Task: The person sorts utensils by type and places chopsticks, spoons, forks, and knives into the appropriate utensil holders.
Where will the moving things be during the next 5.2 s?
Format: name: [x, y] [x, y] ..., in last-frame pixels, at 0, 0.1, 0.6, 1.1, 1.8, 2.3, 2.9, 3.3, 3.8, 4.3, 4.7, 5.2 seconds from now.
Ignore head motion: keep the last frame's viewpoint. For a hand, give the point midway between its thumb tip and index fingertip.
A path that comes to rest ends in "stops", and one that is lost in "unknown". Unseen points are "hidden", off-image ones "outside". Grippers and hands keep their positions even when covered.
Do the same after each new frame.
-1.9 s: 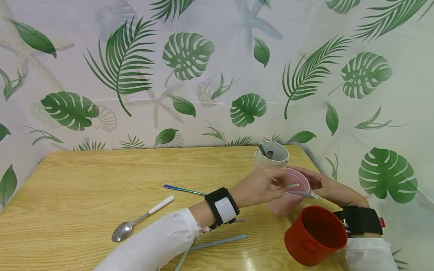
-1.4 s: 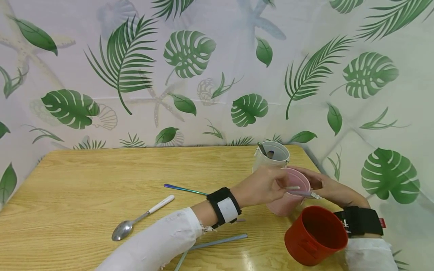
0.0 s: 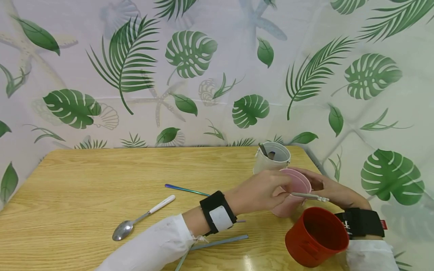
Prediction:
pale green chopstick: [182, 261] [182, 261] [182, 261] [182, 261] [182, 261] [182, 261] [182, 261] [178, 213] [177, 216] [177, 213] [178, 209] [177, 192]
left hand: [293, 188] [285, 188] [264, 179] [238, 168] [214, 172] [206, 194] [204, 216] [203, 220] [202, 219] [206, 216] [210, 213] [217, 201]

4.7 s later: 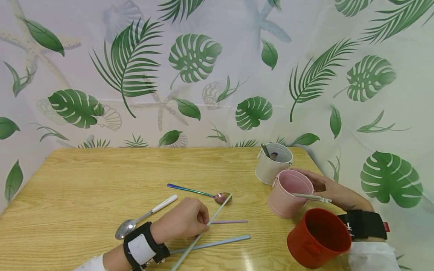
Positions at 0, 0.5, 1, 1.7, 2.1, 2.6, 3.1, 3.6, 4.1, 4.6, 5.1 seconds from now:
pale green chopstick: [202, 232] [209, 221] [225, 202] [261, 174] [268, 163] [276, 155] [281, 154] [290, 168] [292, 170] [293, 183] [294, 188]
left hand: [216, 219] [223, 207] [236, 194] [265, 176] [272, 167] [279, 159] [285, 158] [293, 168] [292, 172] [294, 184] [293, 185]

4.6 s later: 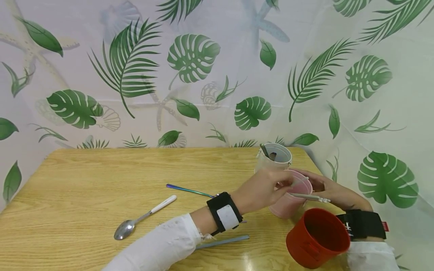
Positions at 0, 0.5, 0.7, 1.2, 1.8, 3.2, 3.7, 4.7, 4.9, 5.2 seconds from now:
pale green chopstick: [292, 183] [293, 188] [292, 190] [297, 194] stops
purple chopstick: [245, 222] [245, 222] [245, 222] [245, 222] [245, 222] [245, 222] [245, 222] [245, 222] [245, 222] [226, 212]
left hand: [293, 183] [292, 185] [293, 185] [291, 188] [281, 185] [235, 203] [229, 206] [224, 216] stops

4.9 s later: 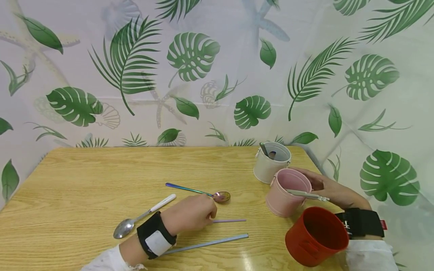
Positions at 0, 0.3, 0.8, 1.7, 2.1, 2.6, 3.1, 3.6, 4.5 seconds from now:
purple chopstick: [217, 221] [214, 218] [215, 219] [210, 223] [209, 216] [214, 213] [217, 209] [229, 197] [283, 166]
left hand: [220, 214] [218, 214] [217, 216] [213, 213] [212, 209] [218, 209] [221, 205] [232, 195] [272, 170]

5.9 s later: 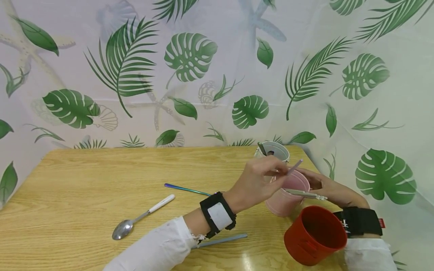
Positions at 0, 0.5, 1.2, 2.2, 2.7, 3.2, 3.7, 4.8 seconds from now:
purple chopstick: [288, 172] [287, 177] [295, 184] [295, 192] [299, 193] hidden hidden hidden
left hand: [289, 172] [287, 177] [296, 182] [287, 185] [280, 183] [265, 182] [253, 184] [227, 203]

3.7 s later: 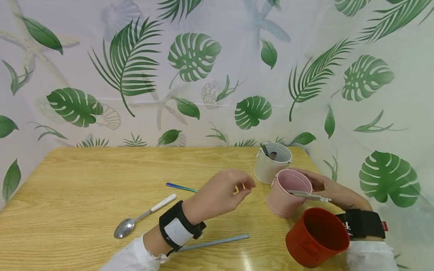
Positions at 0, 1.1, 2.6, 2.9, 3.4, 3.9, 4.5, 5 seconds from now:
light blue chopstick: [203, 245] [203, 245] [203, 245] [203, 245] [223, 267] [219, 267] [214, 265] [218, 260]
left hand: [256, 186] [229, 204] [226, 231] [225, 235] [222, 237] [221, 240] [221, 238] [223, 229]

